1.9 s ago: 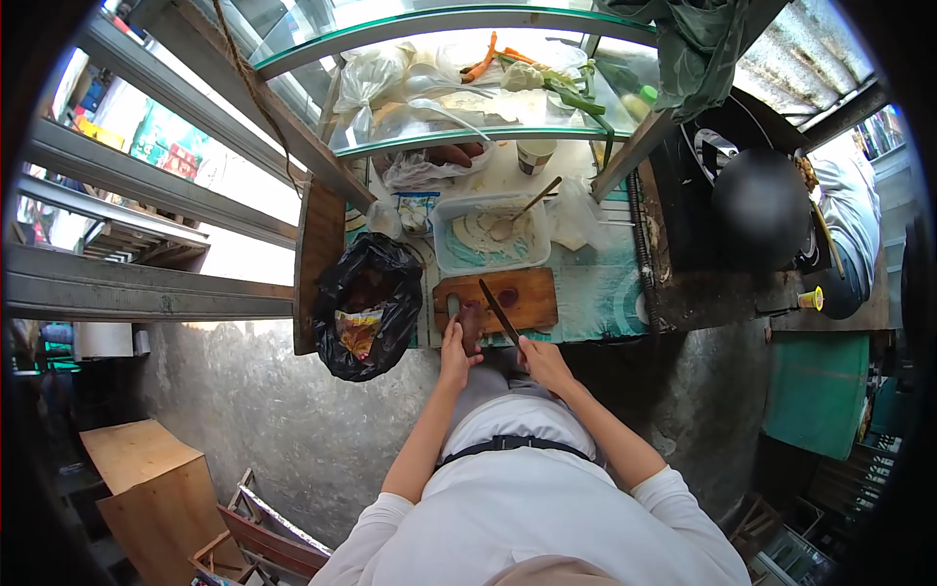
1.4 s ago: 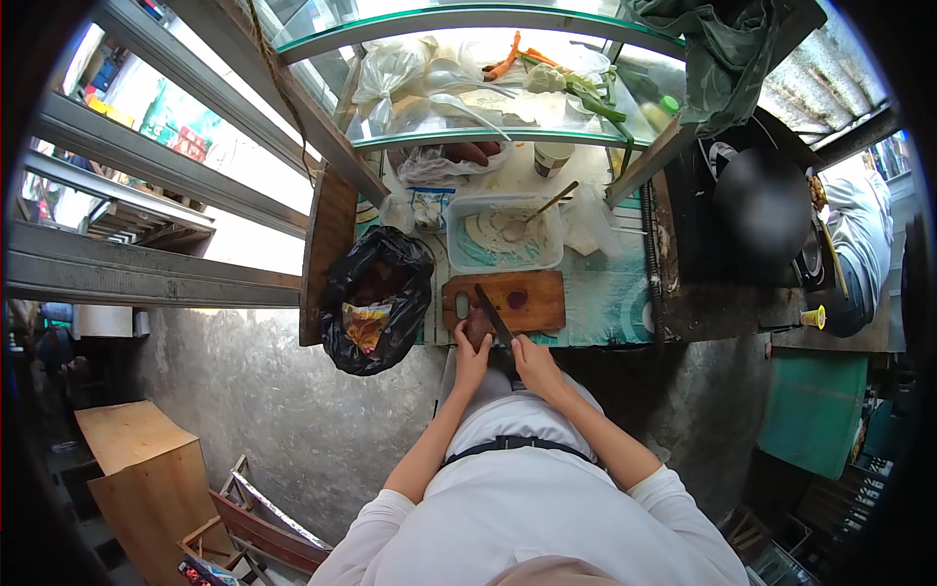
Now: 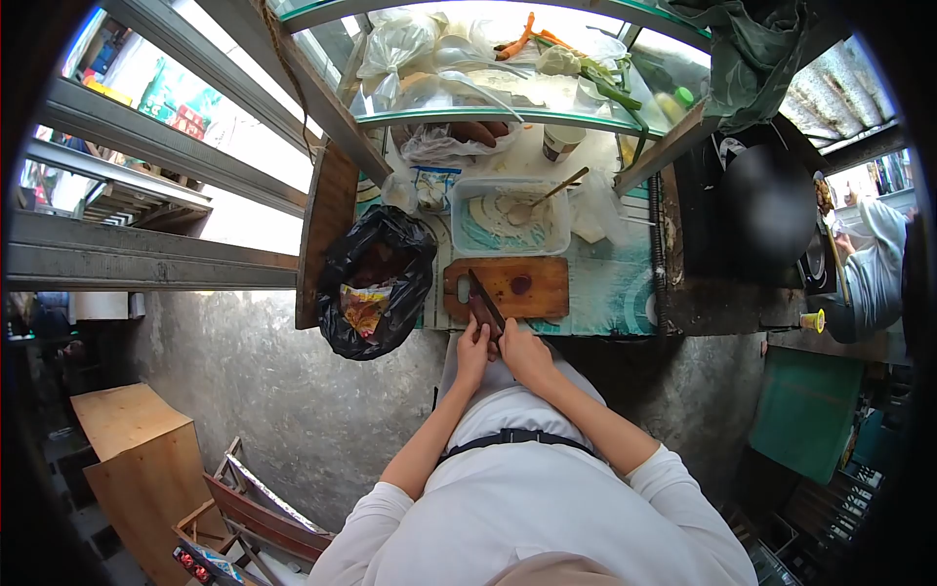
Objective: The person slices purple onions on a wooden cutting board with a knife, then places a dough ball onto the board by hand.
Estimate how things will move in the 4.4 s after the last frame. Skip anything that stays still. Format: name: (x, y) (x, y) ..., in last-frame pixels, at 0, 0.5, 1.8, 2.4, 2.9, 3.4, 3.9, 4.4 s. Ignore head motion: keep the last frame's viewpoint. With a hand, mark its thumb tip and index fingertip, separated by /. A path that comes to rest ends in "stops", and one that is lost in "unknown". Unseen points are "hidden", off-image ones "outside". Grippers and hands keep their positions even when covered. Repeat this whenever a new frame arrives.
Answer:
kitchen knife: (488, 302) (487, 303) (526, 313) (529, 317) (532, 306) (518, 317) (513, 312) (506, 306)
purple sweet potato: (482, 314) (482, 314) (494, 303) stops
left hand: (487, 325)/(483, 309) (489, 325)/(478, 307) (502, 320)/(480, 296) (501, 319)/(480, 296) (501, 316)/(484, 292) (490, 305)/(480, 299) (500, 311)/(488, 299) (502, 312)/(486, 305)
right hand: (501, 337)/(512, 334) (499, 336)/(510, 333) (547, 338)/(552, 339) (547, 337)/(552, 350) (558, 330)/(563, 339) (543, 335)/(553, 348) (536, 333)/(549, 346) (531, 330)/(545, 340)

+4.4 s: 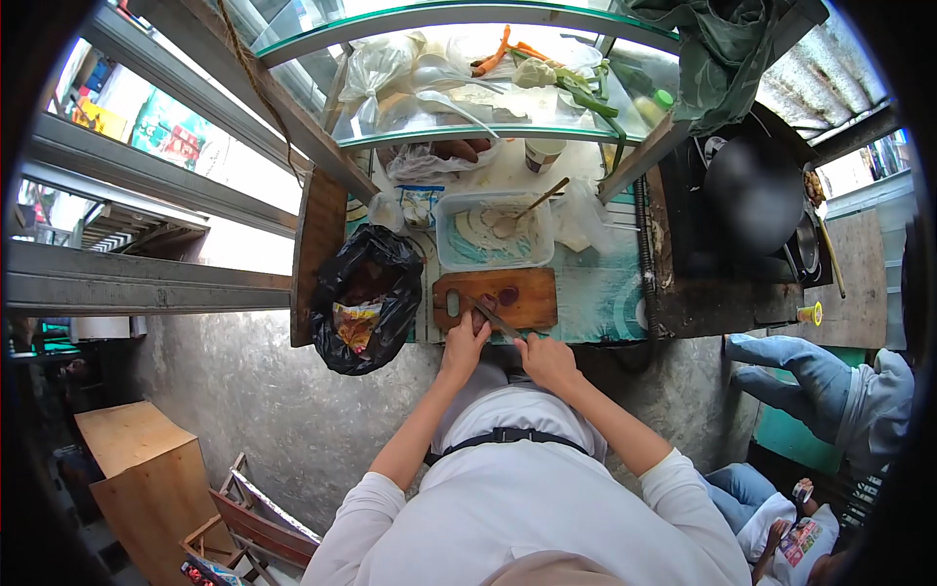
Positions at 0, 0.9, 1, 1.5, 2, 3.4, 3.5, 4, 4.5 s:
kitchen knife: (493, 318) (511, 302) (514, 310) (505, 329) (498, 312) (507, 331) (506, 331) (498, 315) (491, 302)
right hand: (518, 341)/(533, 349) (532, 323)/(540, 351) (530, 329)/(536, 346) (523, 346)/(531, 361) (514, 332)/(528, 351) (526, 350)/(541, 368) (524, 349)/(539, 367) (507, 324)/(519, 343) (511, 327)/(518, 337)

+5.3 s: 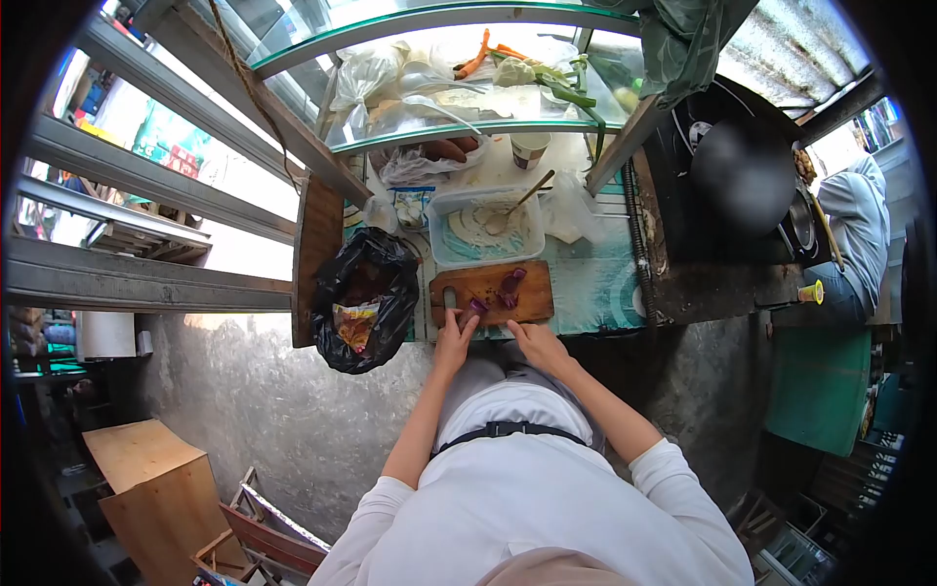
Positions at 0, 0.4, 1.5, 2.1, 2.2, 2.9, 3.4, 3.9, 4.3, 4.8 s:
kitchen knife: (495, 311) (484, 316) (496, 318) (501, 315) (496, 317) (479, 322) (479, 320) (480, 318) (475, 307) (485, 308)
right hand: (512, 323)/(520, 339) (503, 330)/(520, 349) (512, 329)/(522, 346) (517, 331)/(525, 346) (514, 334)/(523, 348) (499, 338)/(521, 349) (497, 335)/(519, 348) (496, 329)/(515, 347) (496, 321)/(511, 343) (507, 323)/(522, 346)

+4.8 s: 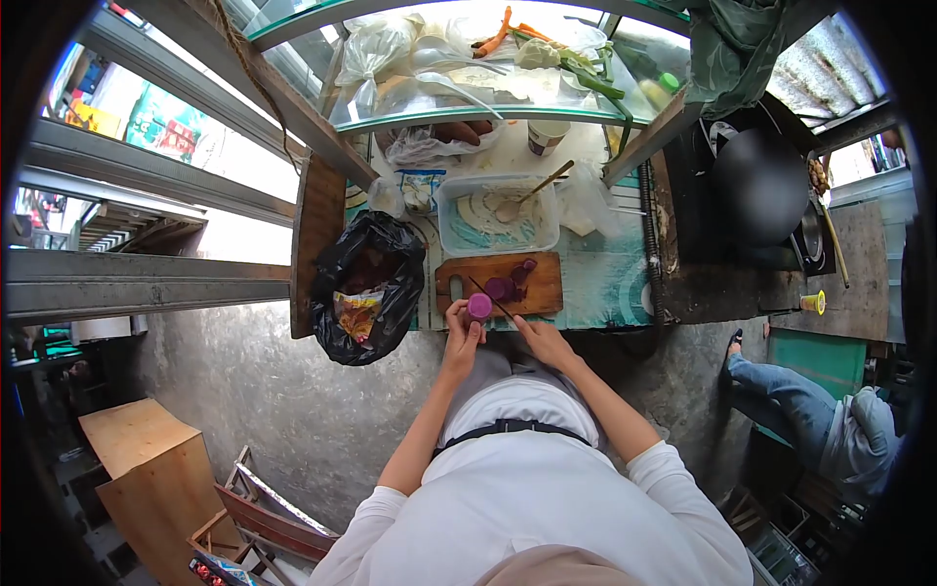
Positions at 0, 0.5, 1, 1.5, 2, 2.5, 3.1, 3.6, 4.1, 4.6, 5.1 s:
kitchen knife: (493, 300) (499, 301) (502, 298) (502, 300) (499, 309) (497, 307) (497, 304) (501, 312) (503, 332) (553, 292) (539, 296)
purple sweet potato: (477, 309) (475, 305) (458, 306) (465, 303) (469, 301) (469, 300) (469, 310) (456, 267) (429, 133) hidden hidden
left hand: (477, 320)/(469, 301) (474, 317)/(467, 297) (470, 303)/(457, 292) (476, 312)/(461, 297) (478, 313)/(467, 291) (478, 313)/(467, 290) (477, 320)/(468, 297) (463, 273)/(453, 257) (434, 142)/(424, 126) (472, 260)/(472, 250) (460, 302)/(441, 284)
right hand: (516, 317)/(530, 341) (519, 320)/(530, 342) (525, 320)/(533, 346) (525, 323)/(533, 343) (520, 325)/(526, 339) (522, 326)/(531, 344) (517, 321)/(523, 337) (517, 332)/(523, 342) (520, 343)/(522, 355) (571, 325)/(567, 345) (560, 321)/(561, 339)

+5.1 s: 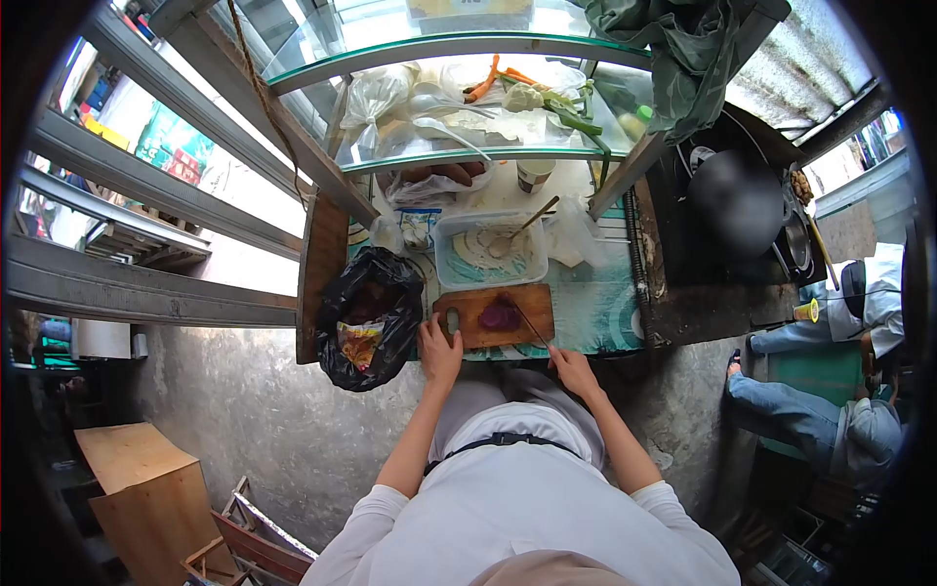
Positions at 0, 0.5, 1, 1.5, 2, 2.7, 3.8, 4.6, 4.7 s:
kitchen knife: (531, 325) (546, 348) (542, 360) (521, 342) (524, 355) (506, 337) stops
wooden cutting board: (493, 316) (494, 319) (501, 335) (498, 317) stops
left hand: (456, 332)/(438, 315) (453, 333)/(428, 318) (461, 364)/(443, 352) (469, 340)/(445, 315) (492, 345)/(473, 312) (482, 340)/(474, 326) stops
right hand: (551, 348)/(554, 365) (567, 354)/(568, 368) (564, 361)/(564, 377) (536, 357)/(538, 373) (541, 365)/(545, 382) (531, 361)/(533, 374) (521, 354)/(534, 369) stops

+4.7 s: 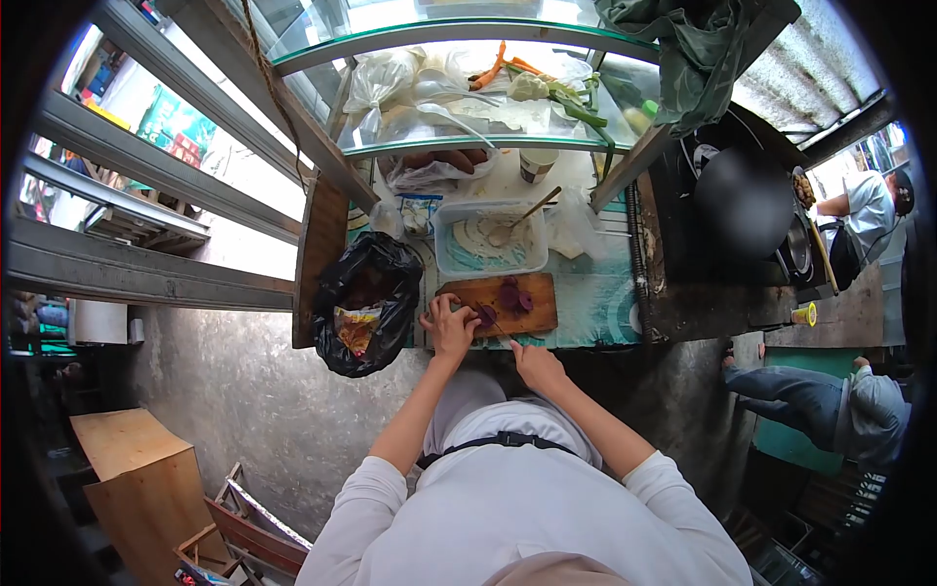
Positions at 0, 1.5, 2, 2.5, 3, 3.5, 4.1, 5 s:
kitchen knife: (498, 328) (483, 316) (489, 326) (492, 331) (489, 330) (511, 332) (543, 324) (550, 337)
wooden cutting board: (496, 306) (496, 306) (496, 306) (496, 306) (496, 306) (496, 306) (496, 306) (509, 325)
left hand: (475, 324)/(470, 320) (476, 324)/(469, 320) (476, 325)/(471, 321) (477, 325)/(471, 322) (476, 325)/(471, 322) (481, 324)/(475, 318) (455, 321)/(427, 306) (470, 355)/(465, 349)
right hand: (513, 346)/(526, 362) (500, 334)/(512, 352) (513, 347)/(519, 364) (506, 349)/(518, 368) (505, 346)/(515, 367) (530, 346)/(536, 362) (562, 338)/(567, 352) (559, 354)/(562, 366)

